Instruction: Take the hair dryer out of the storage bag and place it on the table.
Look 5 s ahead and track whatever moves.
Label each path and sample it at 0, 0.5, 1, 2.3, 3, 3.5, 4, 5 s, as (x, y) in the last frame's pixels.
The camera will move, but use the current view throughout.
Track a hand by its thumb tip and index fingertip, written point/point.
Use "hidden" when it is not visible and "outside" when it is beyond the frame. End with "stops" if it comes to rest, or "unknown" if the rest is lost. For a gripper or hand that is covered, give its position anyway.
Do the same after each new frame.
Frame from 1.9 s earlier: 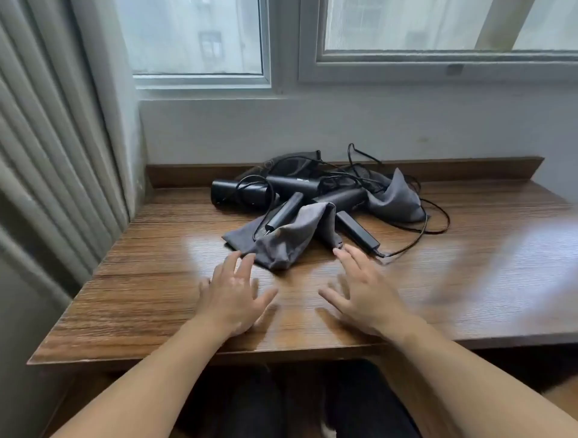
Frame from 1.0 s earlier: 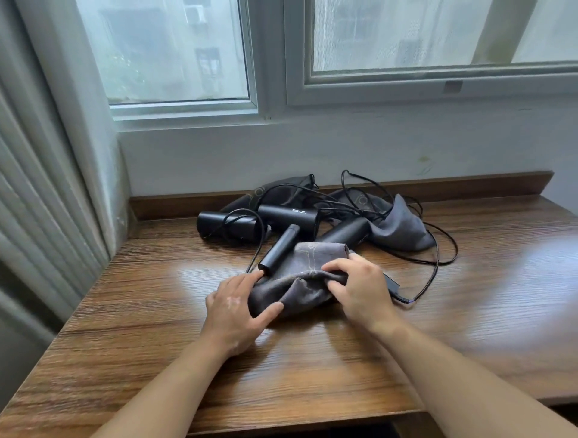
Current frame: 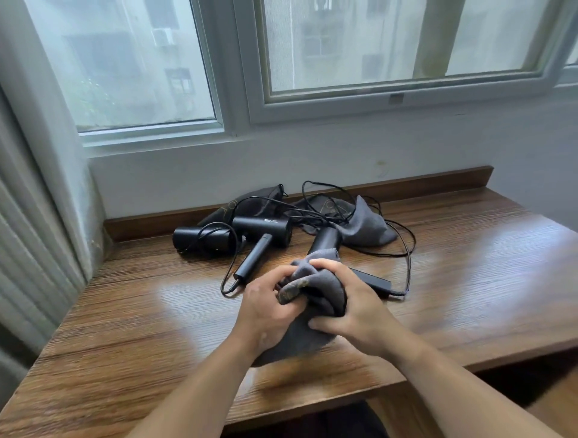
grey drawstring storage bag: (309, 303) (423, 225) (431, 231) (470, 209) stops
grey drawstring storage bag: (363, 225) (363, 225) (363, 225) (333, 250) (323, 291) (337, 277) (328, 270) (398, 255)
black folding hair dryer: (327, 244) (335, 254) (333, 274) stops
left hand: (301, 299)/(309, 276) (331, 284)/(324, 249) (368, 241)/(361, 206) (330, 285)/(324, 236) (306, 295)/(319, 273) (328, 282)/(331, 253) (320, 266)/(318, 254) (341, 280)/(335, 235)
right hand: (310, 324)/(309, 263) (426, 230)/(436, 203) (443, 249)/(450, 231) (342, 277)/(341, 275) (322, 308)/(330, 251) (339, 283)/(346, 275) (340, 284)/(361, 235) (408, 240)/(407, 218)

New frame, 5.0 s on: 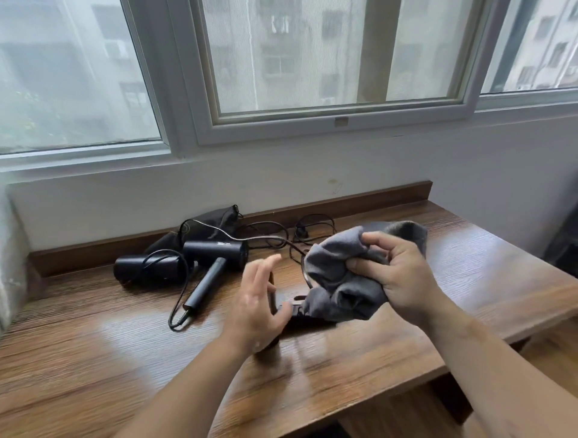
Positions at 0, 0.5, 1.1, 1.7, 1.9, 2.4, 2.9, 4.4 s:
grey drawstring storage bag: (343, 275) (364, 305) (387, 230) (369, 278) (386, 280) (367, 204) (365, 209) (379, 216)
left hand: (292, 304)/(284, 258) (297, 312)/(297, 300) (290, 309)/(281, 301) (282, 294)/(281, 295) (269, 295)/(269, 293) (272, 303)/(270, 302) (278, 298)/(276, 298) (281, 294)/(281, 288)
right hand: (349, 262)/(347, 240) (368, 292)/(363, 274) (406, 214)/(402, 196) (383, 259)/(377, 246) (403, 267)/(396, 248) (373, 198)/(376, 180) (366, 214)/(368, 200) (354, 241)/(358, 222)

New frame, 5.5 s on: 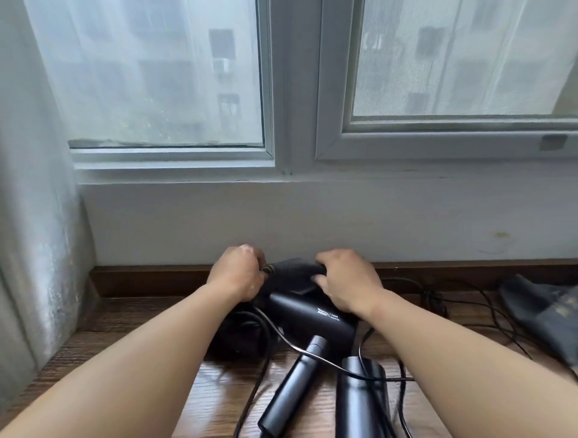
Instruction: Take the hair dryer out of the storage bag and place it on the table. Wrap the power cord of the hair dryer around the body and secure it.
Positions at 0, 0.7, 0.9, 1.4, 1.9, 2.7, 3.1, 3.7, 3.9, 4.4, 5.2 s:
grey storage bag with gold lettering: (291, 274) (290, 238) (331, 271) outside outside outside outside outside outside outside outside
black folding hair dryer: (363, 402) (363, 402) (363, 402) (363, 402) (363, 402) (338, 401) (335, 397) (335, 395) (338, 396) (344, 386) outside
left hand: (265, 272)/(263, 270) (269, 211)/(265, 216) (301, 257)/(297, 262) outside/(540, 437) outside outside/(417, 412) outside/(397, 406) outside/(370, 410) outside/(379, 411) outside/(346, 396) outside
right hand: (311, 274)/(320, 270) (341, 220)/(342, 218) (358, 260)/(352, 243) (496, 420)/(521, 376) outside outside outside outside outside outside outside

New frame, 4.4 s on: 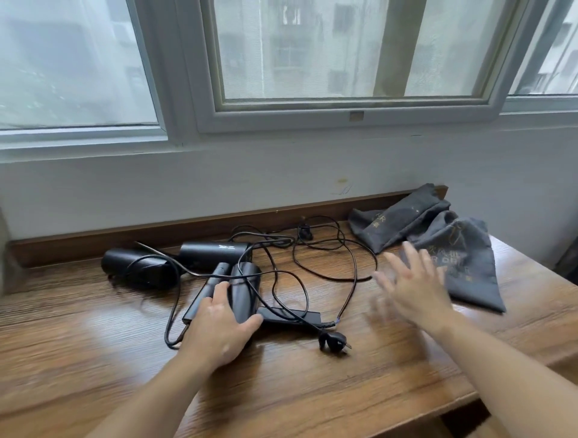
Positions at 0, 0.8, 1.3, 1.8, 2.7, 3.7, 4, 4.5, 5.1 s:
black folding hair dryer: (244, 296) (153, 363) (95, 367) (99, 357) (35, 360) (26, 357) (30, 353) (18, 363) (27, 358)
left hand: (261, 313)/(226, 283) (149, 404)/(124, 353) (80, 417)/(63, 361) (113, 403)/(97, 361) (170, 393)/(176, 391) (184, 380)/(181, 394) (181, 379)/(199, 365) (234, 356)/(238, 375) (247, 358)/(265, 345)
right hand: (377, 271)/(386, 253) (276, 420)/(281, 376) (307, 319)/(316, 299) (276, 354)/(277, 353) (302, 336)/(296, 335) (303, 332)/(301, 334) (289, 333)/(285, 329) (278, 338)/(276, 334) (271, 332)/(258, 327)

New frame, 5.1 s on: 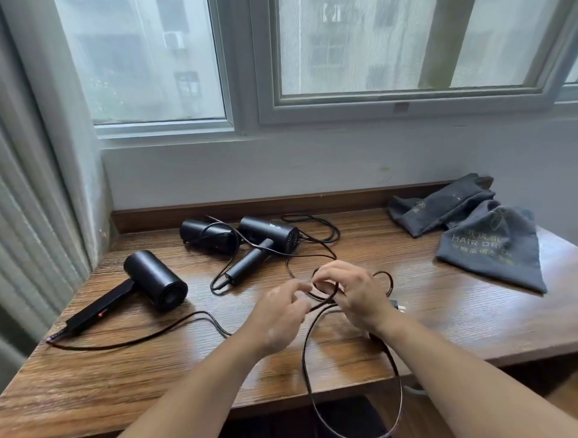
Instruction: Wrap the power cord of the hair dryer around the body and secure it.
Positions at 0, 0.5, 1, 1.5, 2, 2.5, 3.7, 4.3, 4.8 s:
black folding hair dryer: (153, 281) (153, 281) (153, 281) (153, 281) (153, 281) (153, 281) (151, 280) (174, 287) (186, 285)
left hand: (306, 297)/(319, 291) (303, 286)/(317, 293) (264, 244)/(282, 242) (316, 303)/(319, 310) (315, 311)/(315, 311) (318, 324)/(320, 309) (127, 300)/(110, 289) (185, 317)/(170, 289) (204, 331)/(210, 293)
right hand: (323, 285)/(312, 280) (346, 301)/(355, 292) (364, 308)/(364, 296) (383, 290)/(385, 283) (398, 269)/(396, 269) (353, 324)/(358, 286) (295, 274)/(311, 270) (317, 282)/(331, 273) (391, 279)/(368, 238)

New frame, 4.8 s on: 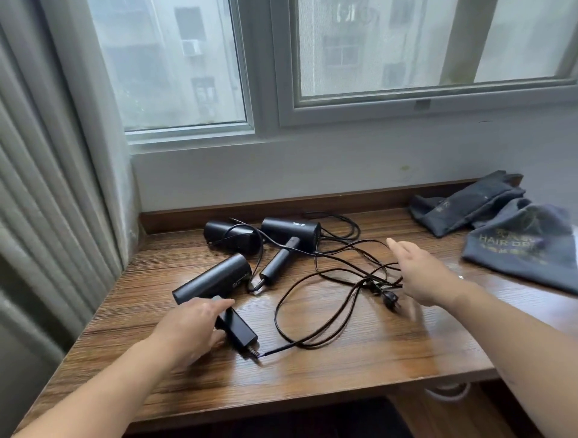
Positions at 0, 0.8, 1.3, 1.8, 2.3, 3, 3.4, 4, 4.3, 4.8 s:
black folding hair dryer: (213, 283) (224, 296) (236, 304) (243, 308) (253, 318) (256, 268) (268, 282) (279, 307) (273, 306) (275, 290)
left hand: (229, 328)/(235, 291) (246, 330)/(203, 272) (239, 356)/(222, 279) (250, 370)/(231, 279) (254, 383)/(240, 285) (279, 294)/(261, 272) (257, 273)/(227, 252) (263, 295)/(260, 280) (251, 296)/(252, 282) (249, 277)/(253, 270)
right hand: (415, 279)/(390, 237) (268, 342)/(278, 318) (281, 335)/(280, 310) (293, 335)/(291, 304) (293, 324)/(297, 289) (282, 265)/(284, 244) (290, 277)/(281, 258) (287, 292)/(276, 274) (319, 274)/(311, 266) (304, 301)/(299, 251)

